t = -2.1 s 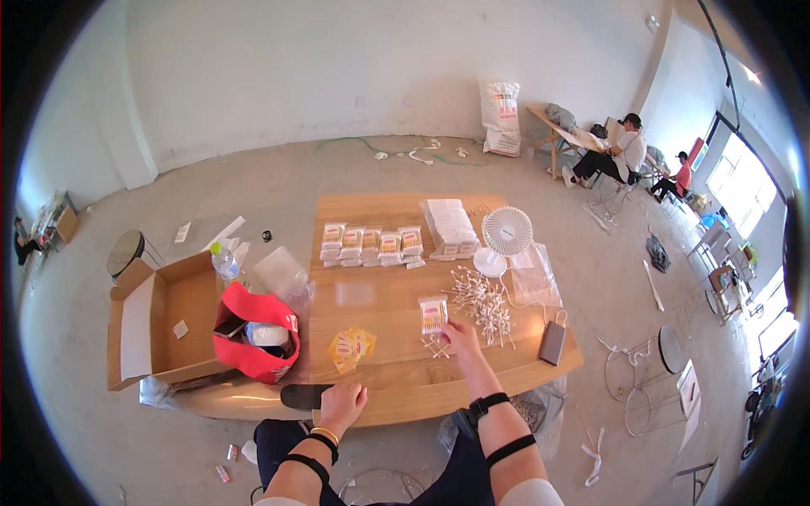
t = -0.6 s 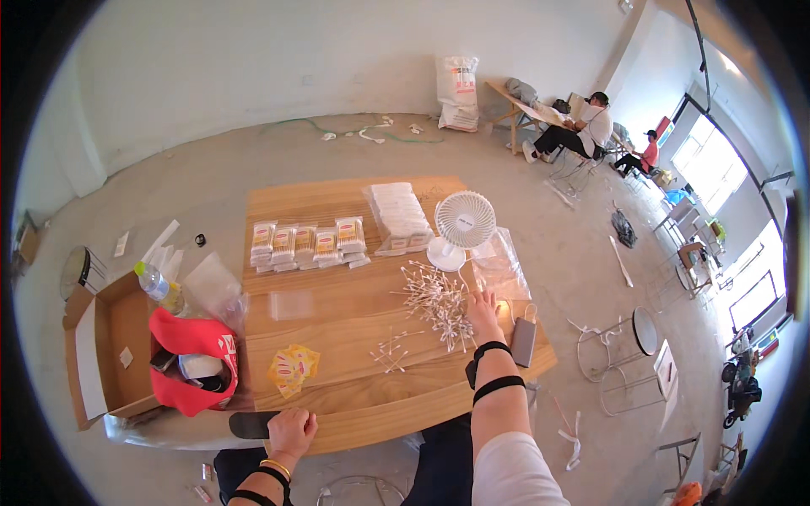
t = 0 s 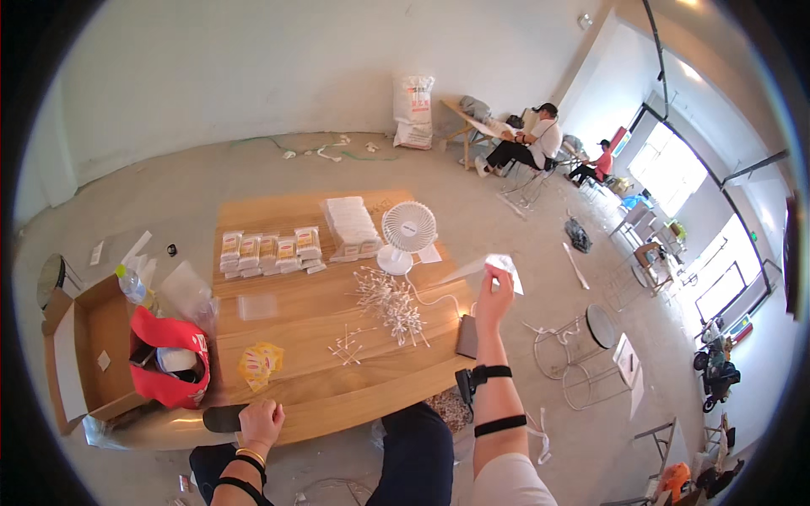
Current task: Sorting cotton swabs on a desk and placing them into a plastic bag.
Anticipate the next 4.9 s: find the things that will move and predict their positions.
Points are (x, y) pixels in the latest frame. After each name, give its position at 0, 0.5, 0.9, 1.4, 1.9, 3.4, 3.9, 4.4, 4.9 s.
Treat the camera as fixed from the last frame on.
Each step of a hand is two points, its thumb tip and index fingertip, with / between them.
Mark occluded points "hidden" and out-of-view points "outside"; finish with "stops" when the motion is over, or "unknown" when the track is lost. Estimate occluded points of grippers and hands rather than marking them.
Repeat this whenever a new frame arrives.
large clear plastic bag: (487, 269) (390, 402) (262, 470) (265, 450) (321, 492) (309, 462) (321, 473) (315, 435) (360, 479)
left hand: (280, 408)/(273, 414) (367, 437)/(331, 375) (268, 416)/(272, 396) (249, 409)/(266, 399) (311, 483)/(297, 465) (283, 428)/(272, 407) (270, 430)/(272, 413) (322, 449)/(327, 439) (401, 497)/(408, 483)
right hand: (487, 276)/(492, 263) (435, 311)/(431, 304) (296, 445)/(278, 415) (313, 470)/(311, 459) (309, 480)/(309, 476) (309, 476)/(317, 471) (322, 457)/(329, 451) (270, 399)/(268, 391) (305, 473)/(293, 465)

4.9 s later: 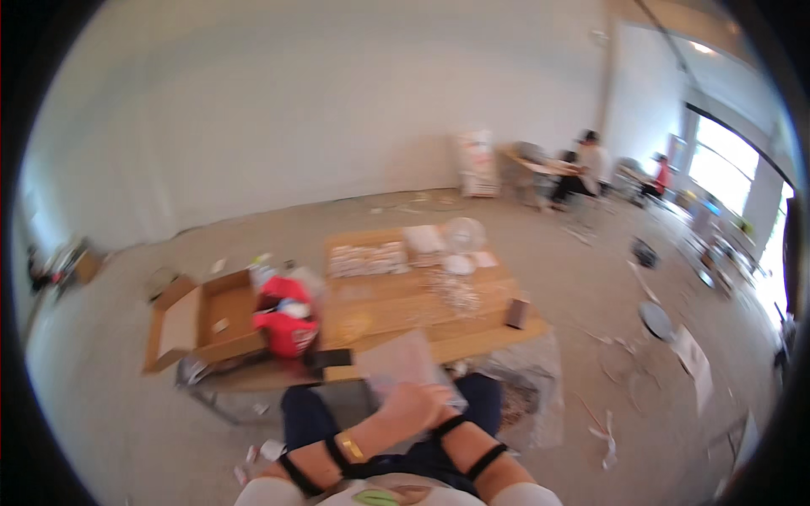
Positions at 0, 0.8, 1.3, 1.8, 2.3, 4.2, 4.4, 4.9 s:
large clear plastic bag: (402, 367) (347, 364) (310, 358) (342, 358) (365, 363) (346, 372) stops
packaged cotton swabs with yellow label: (394, 250) (394, 250) (394, 250) (394, 250) (394, 250) (424, 347) (436, 339) (413, 346)
left hand: (435, 405)/(443, 397) (413, 391)/(419, 382) (344, 366)/(349, 352) (365, 357)/(369, 343) (383, 369)/(393, 358) (368, 365)/(375, 350) (361, 362)/(371, 352) (352, 368)/(361, 355)
right hand: (367, 408)/(359, 403) (368, 421)/(355, 415) (344, 373)/(336, 365) (418, 304)/(415, 307) (404, 259)/(408, 266) (423, 357)/(427, 357) (436, 349)/(443, 340) (412, 363)/(423, 349)

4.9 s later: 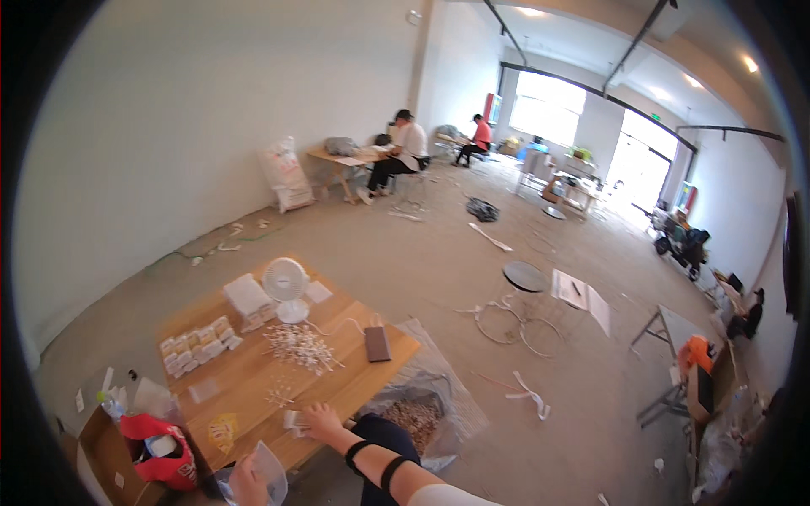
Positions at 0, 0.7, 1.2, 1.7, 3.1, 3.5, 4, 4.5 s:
large clear plastic bag: (253, 478) (257, 465) (249, 465) (239, 465) (325, 481) (326, 496) (311, 489) (324, 467)
packaged cotton swabs with yellow label: (295, 421) (297, 423) (259, 453) (257, 471) outside outside outside hidden
left hand: (253, 473)/(252, 457) (254, 465)/(246, 453) (237, 456)/(234, 446) (298, 489)/(296, 474) (237, 449)/(267, 451) (229, 460)/(279, 461) (290, 438)/(324, 438) (270, 440)/(302, 442)
right hand: (304, 435)/(306, 414) (303, 430)/(302, 414) (258, 462)/(252, 436) (275, 466)/(268, 454) (275, 493)/(254, 470) outside/(247, 477) (277, 490)/(269, 474) outside

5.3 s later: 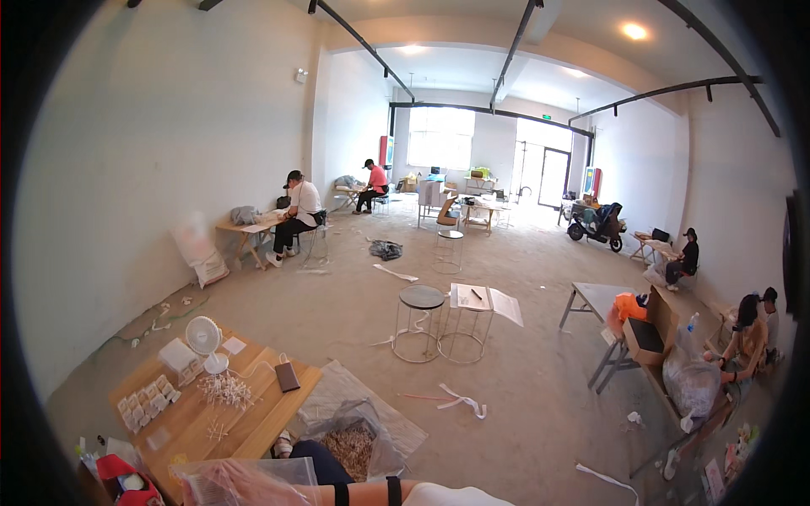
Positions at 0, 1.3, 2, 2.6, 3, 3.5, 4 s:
large clear plastic bag: (247, 482) outside outside outside outside outside outside
packaged cotton swabs with yellow label: (163, 382) (163, 382) (163, 382) (155, 387) (241, 440) (265, 480) (247, 494)
left hand: (214, 459)/(231, 455) outside/(199, 500) outside outside outside outside outside
right hand: outside/(214, 480) outside/(208, 505) (166, 391)/(173, 388) (162, 400)/(172, 392) (260, 449)/(260, 435) (274, 483)/(281, 481) (257, 495)/(253, 494)

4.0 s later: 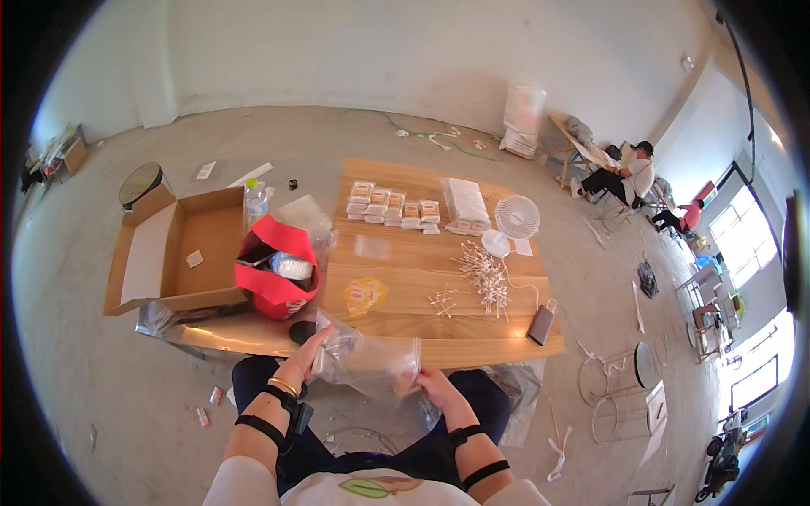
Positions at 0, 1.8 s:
large clear plastic bag: (367, 361) (384, 349)
packaged cotton swabs with yellow label: (406, 378) (367, 334)
left hand: (326, 324)/(343, 335) (377, 340)/(360, 295)
right hand: (405, 376)/(400, 368) (371, 345)/(368, 328)

